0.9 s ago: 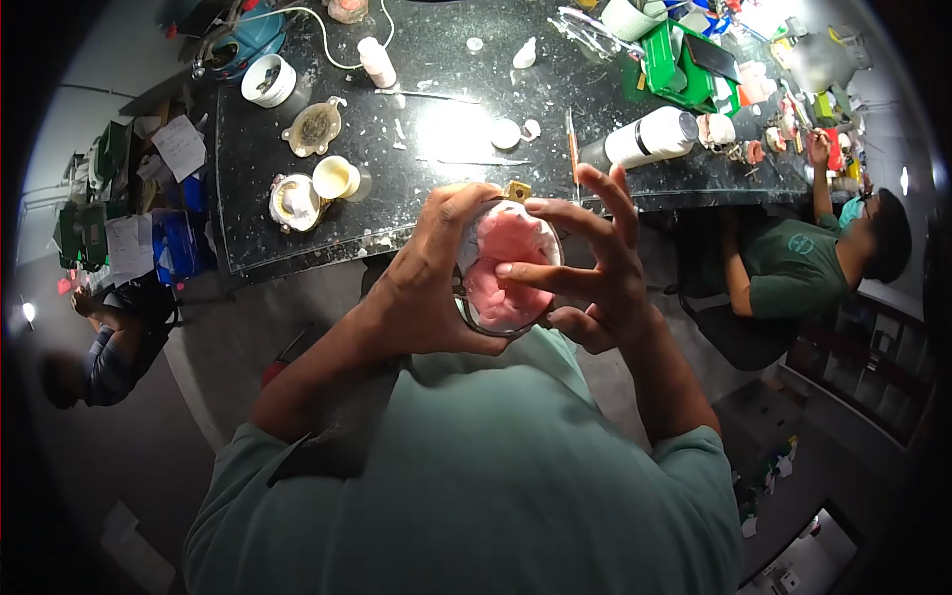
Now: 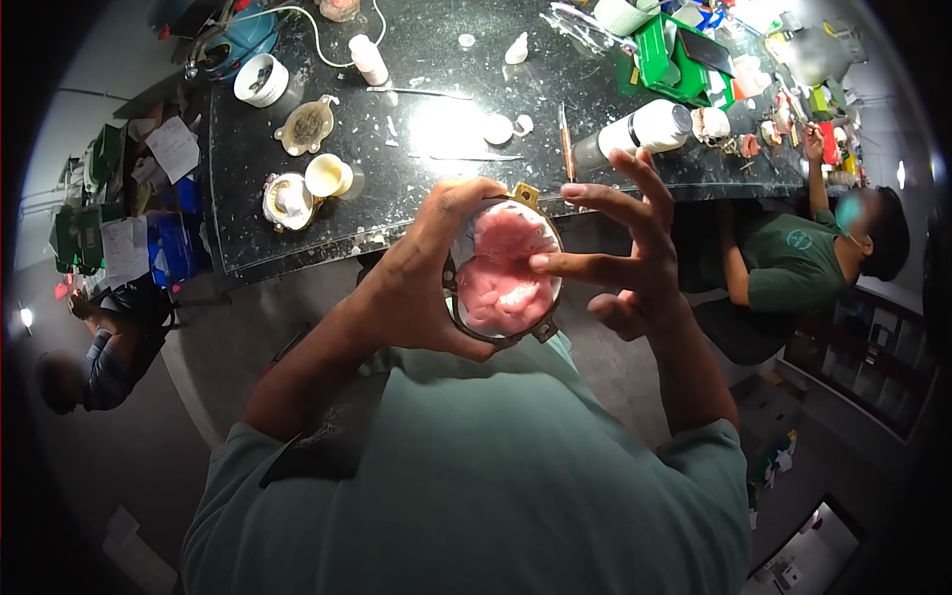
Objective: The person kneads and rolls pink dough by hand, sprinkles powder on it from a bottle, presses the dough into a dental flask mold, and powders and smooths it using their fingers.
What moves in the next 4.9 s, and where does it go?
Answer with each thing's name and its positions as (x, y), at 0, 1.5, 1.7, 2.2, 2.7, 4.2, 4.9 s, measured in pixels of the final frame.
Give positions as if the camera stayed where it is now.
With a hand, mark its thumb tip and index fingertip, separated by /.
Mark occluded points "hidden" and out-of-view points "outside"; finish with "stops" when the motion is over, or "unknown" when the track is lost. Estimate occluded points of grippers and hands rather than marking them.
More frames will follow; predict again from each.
metal dental flask with pink dough: (506, 268) (508, 264) (514, 273) (516, 278) (517, 271) (499, 232) (504, 240)
left hand: (491, 334)/(503, 186) (501, 322)/(506, 181) (503, 334)/(510, 193) (505, 337)/(513, 193) (509, 331)/(514, 189) (510, 295)/(476, 163) (511, 304)/(486, 172)
right hand: (561, 316)/(546, 274) (532, 325)/(513, 280) (559, 330)/(533, 291) (573, 341)/(526, 299) (535, 327)/(503, 292) (525, 326)/(514, 279) (546, 310)/(517, 261)

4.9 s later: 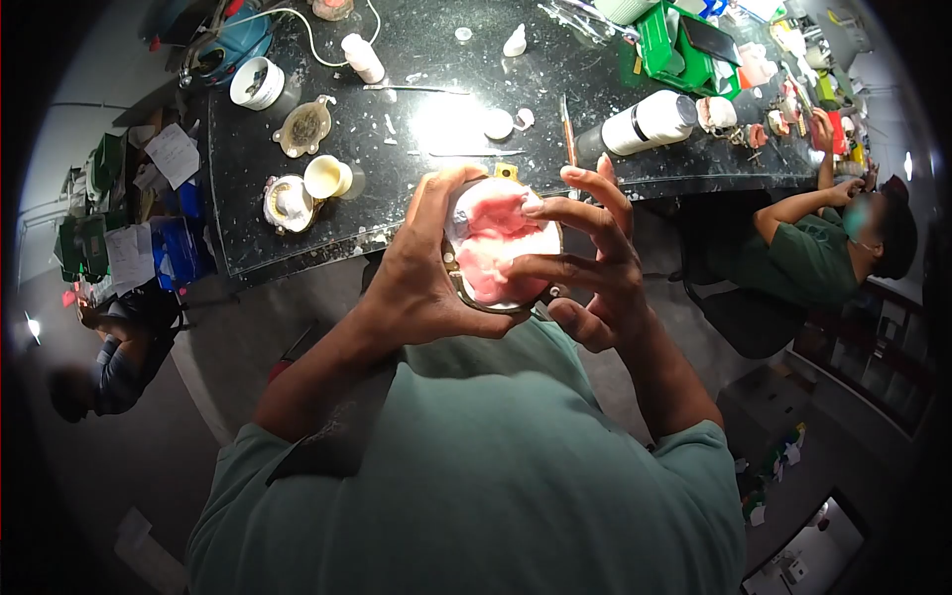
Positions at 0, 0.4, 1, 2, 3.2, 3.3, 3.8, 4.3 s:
metal dental flask with pink dough: (501, 242) (505, 243) (513, 260) (505, 266) (319, 276) (307, 281) (188, 294) (149, 357)
left hand: (510, 307)/(480, 172) (514, 307)/(488, 170) (502, 331)/(498, 172) (497, 334)/(495, 181) (341, 342)/(311, 220) (323, 351)/(300, 227) (221, 331)/(160, 262) (115, 353)/(144, 294)
right hand: (544, 316)/(514, 264) (547, 312)/(513, 270) (585, 320)/(546, 269) (573, 304)/(562, 273) (387, 278)/(351, 255) (357, 295)/(308, 269) (195, 225)/(213, 202) (295, 238)/(282, 172)

